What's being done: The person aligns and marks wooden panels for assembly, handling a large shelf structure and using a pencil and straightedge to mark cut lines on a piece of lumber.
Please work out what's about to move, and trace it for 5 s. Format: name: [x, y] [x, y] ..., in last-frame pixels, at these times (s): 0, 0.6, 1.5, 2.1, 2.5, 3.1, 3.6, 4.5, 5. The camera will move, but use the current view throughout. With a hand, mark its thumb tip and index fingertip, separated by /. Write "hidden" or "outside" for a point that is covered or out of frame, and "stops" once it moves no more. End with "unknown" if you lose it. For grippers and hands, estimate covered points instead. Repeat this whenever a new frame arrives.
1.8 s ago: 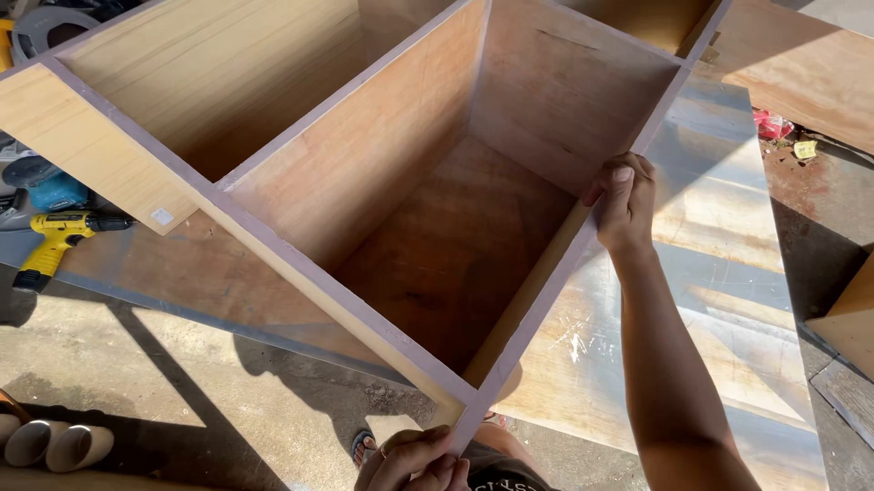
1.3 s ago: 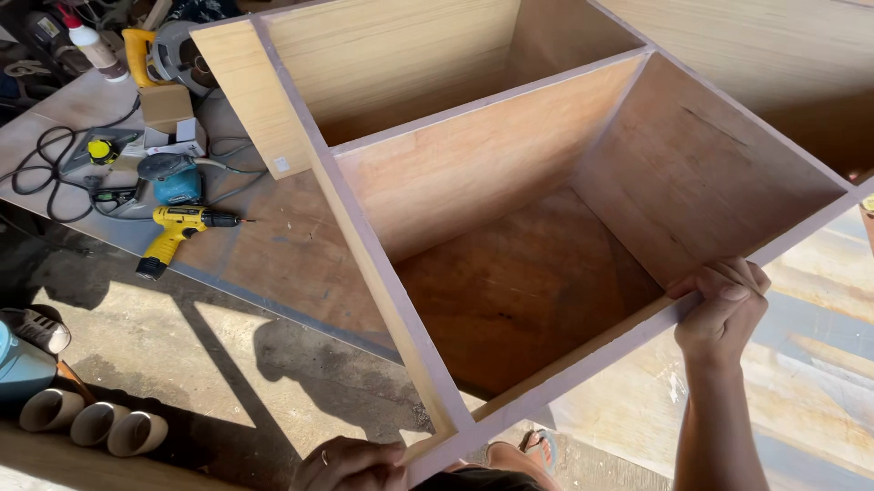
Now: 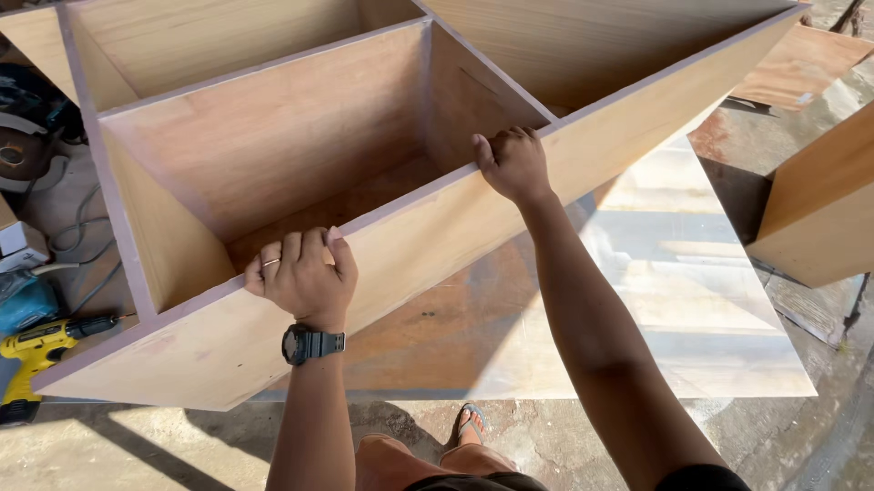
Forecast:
large plywood shelf unit: [417, 130] [499, 191] [433, 149] [437, 146] stops
left hand: [329, 240]/[326, 251] [340, 394]/[335, 382] [202, 189]/[213, 209] [200, 171]/[207, 188] [285, 195]/[287, 191] [397, 241]/[392, 223] [382, 242]/[378, 224] [491, 290]/[494, 238] [491, 275]/[480, 243]
right hand: [471, 141]/[489, 171] [561, 298]/[566, 329] [410, 212]/[418, 243] [431, 246]/[424, 233] [547, 246]/[548, 229] [462, 255]/[484, 224] [446, 284]/[472, 225] [546, 301]/[573, 260] [676, 301]/[691, 276]

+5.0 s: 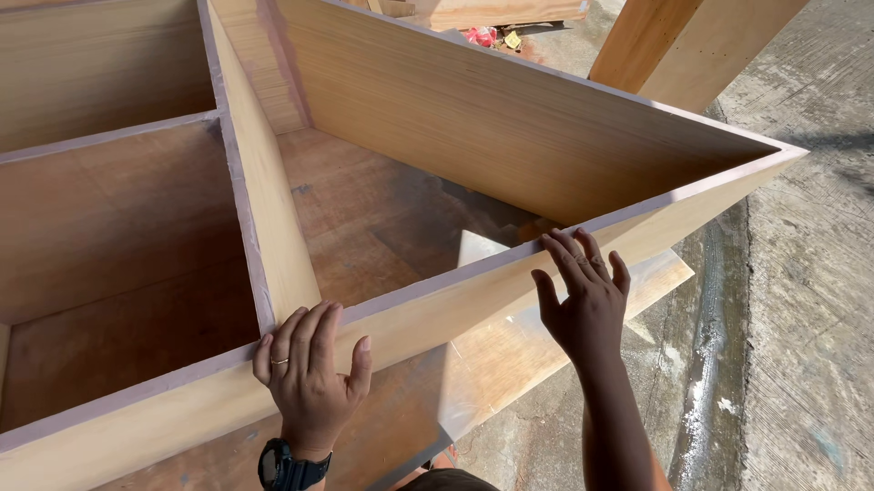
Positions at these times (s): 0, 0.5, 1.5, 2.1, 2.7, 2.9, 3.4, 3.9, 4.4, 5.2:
left hand: [364, 344]/[336, 315] [353, 350]/[337, 325] [377, 368]/[378, 348] outside outside outside outside outside outside outside
right hand: [543, 274]/[545, 248] [525, 283]/[528, 252] [387, 411]/[379, 397] outside outside outside outside outside outside outside

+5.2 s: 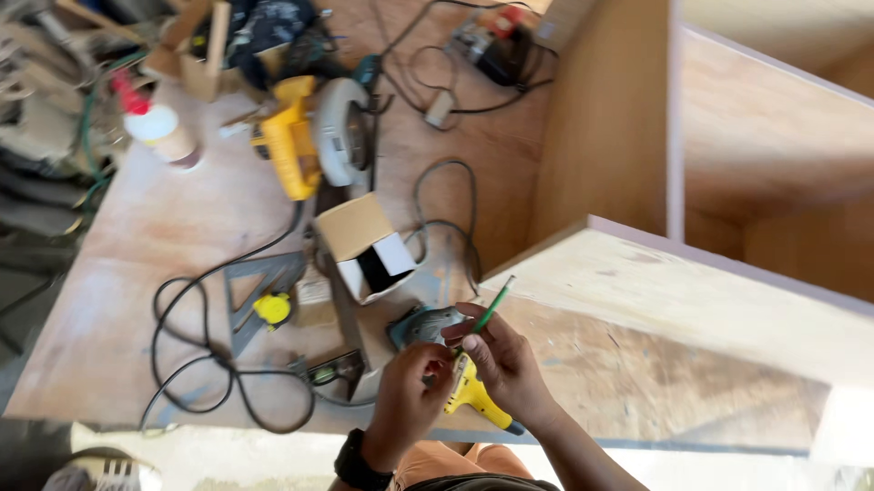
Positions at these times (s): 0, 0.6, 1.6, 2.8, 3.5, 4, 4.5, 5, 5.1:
green pencil: [489, 311] [812, 444] outside outside outside outside outside outside outside
left hand: [452, 372]/[453, 370] [641, 463]/[624, 459] outside outside outside outside unknown
right hand: [471, 347]/[460, 315] [807, 462]/[753, 432] outside outside outside outside outside outside outside

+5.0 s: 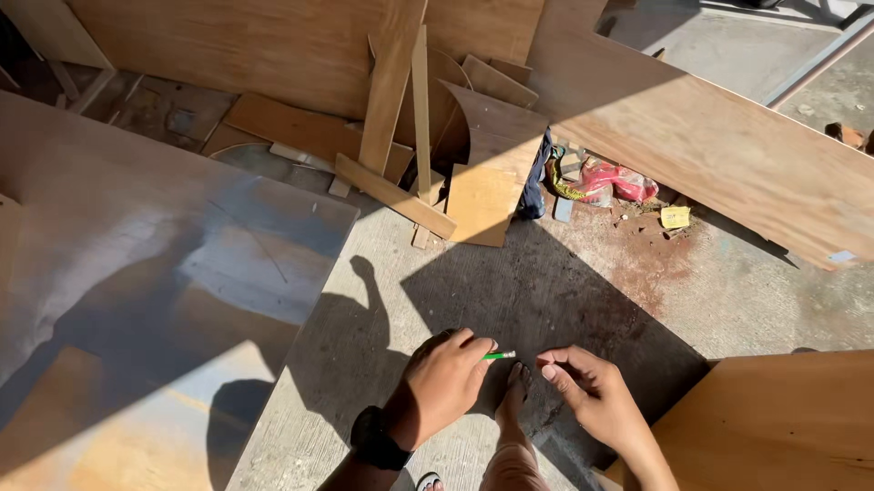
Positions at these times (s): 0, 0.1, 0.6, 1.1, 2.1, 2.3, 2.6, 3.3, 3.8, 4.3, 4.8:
green pencil: [496, 356] [476, 302] hidden hidden [459, 203] [460, 232] [465, 306] outside outside outside outside
braced wooden T-square: [391, 89] [391, 89] [391, 89] outside outside [373, 15] [354, 124] [255, 442] outside outside outside
left hand: [483, 368]/[491, 357] [474, 317]/[479, 307] [415, 277]/[411, 258] [446, 213]/[430, 171] [467, 189]/[452, 191] [474, 206]/[448, 222] [476, 272]/[439, 303] outside outside outside outside
right hand: [545, 376]/[536, 369] [541, 319]/[533, 317] [458, 67]/[456, 66] outside outside outside [393, 68]/[355, 69] [157, 281]/[161, 352] outside outside outside

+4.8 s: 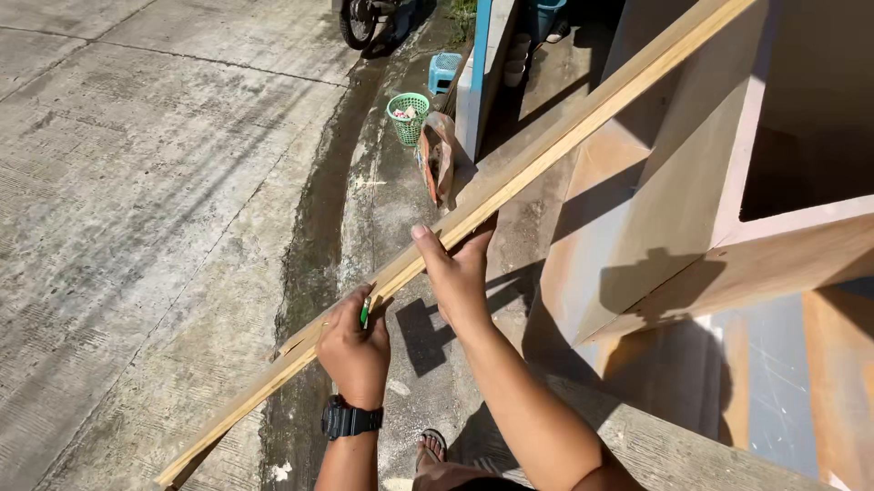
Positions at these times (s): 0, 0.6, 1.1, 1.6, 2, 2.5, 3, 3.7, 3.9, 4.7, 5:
green pencil: [365, 314] [457, 191] [457, 156] [552, 91] [603, 42] outside outside [842, 24] [855, 18] outside outside
braced wooden T-square: [498, 191] [587, 111] [669, 95] [762, 30] outside outside outside [827, 4] outside outside [822, 6]
left hand: [377, 311]/[370, 296] [467, 201]/[467, 181] [468, 172]/[465, 153] [531, 130]/[574, 83] [586, 86]/[608, 46] outside outside [834, 15]/[815, 55] [832, 19]/[815, 56] outside/[820, 33] outside/[827, 35]
right hand: [421, 236]/[487, 226] [589, 102]/[648, 108] [793, 57]/[844, 36] [865, 13]/outside [751, 17]/[776, 24] outside outside [569, 15]/[590, 11] [550, 25]/[581, 43] [510, 1]/[512, 27] [535, 36]/[582, 75]

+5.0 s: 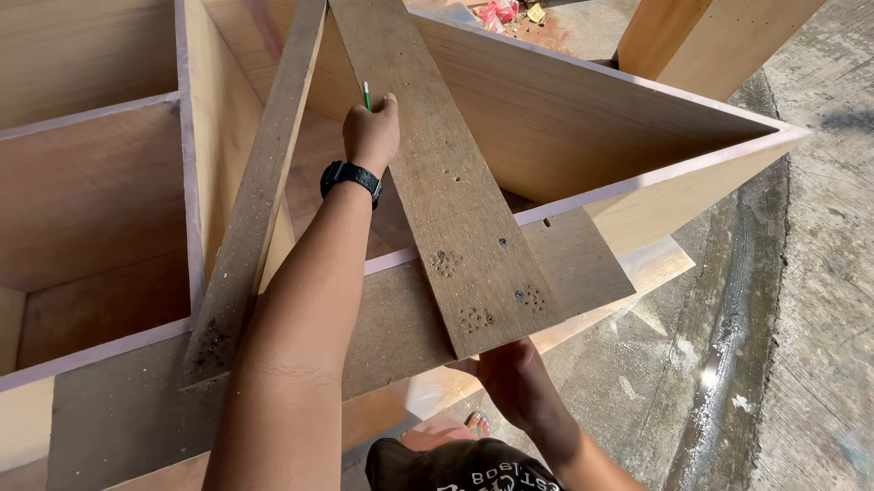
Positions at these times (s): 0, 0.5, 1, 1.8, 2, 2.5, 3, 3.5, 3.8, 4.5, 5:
green pencil: [367, 98] [363, 98] [366, 101] [402, 95] [435, 85] [514, 30] [531, 30] [534, 22] [530, 13] [521, 32] [517, 28]
braced wooden T-square: [417, 123] [412, 119] [408, 126] [442, 117] [472, 106] [490, 110] [483, 84] [488, 73] [483, 73] [482, 86] [475, 79]
left hand: [390, 100]/[395, 133] [389, 97]/[389, 123] [386, 101]/[388, 136] [417, 100]/[412, 133] [444, 86]/[426, 107] [543, 16]/[520, 65] [472, 59]/[430, 42] [463, 50]/[457, 78] [458, 42]/[454, 72] [456, 51]/[455, 81] [454, 50]/[450, 79]
right hand: [524, 362]/[480, 310] [508, 343]/[502, 300] [507, 351]/[502, 306] [704, 312]/[662, 302] [656, 169]/[640, 160] [525, 95]/[524, 80] [525, 50]/[509, 56] [524, 56]/[506, 48] [518, 54]/[501, 51] [522, 64]/[509, 52] [514, 59]/[501, 50]

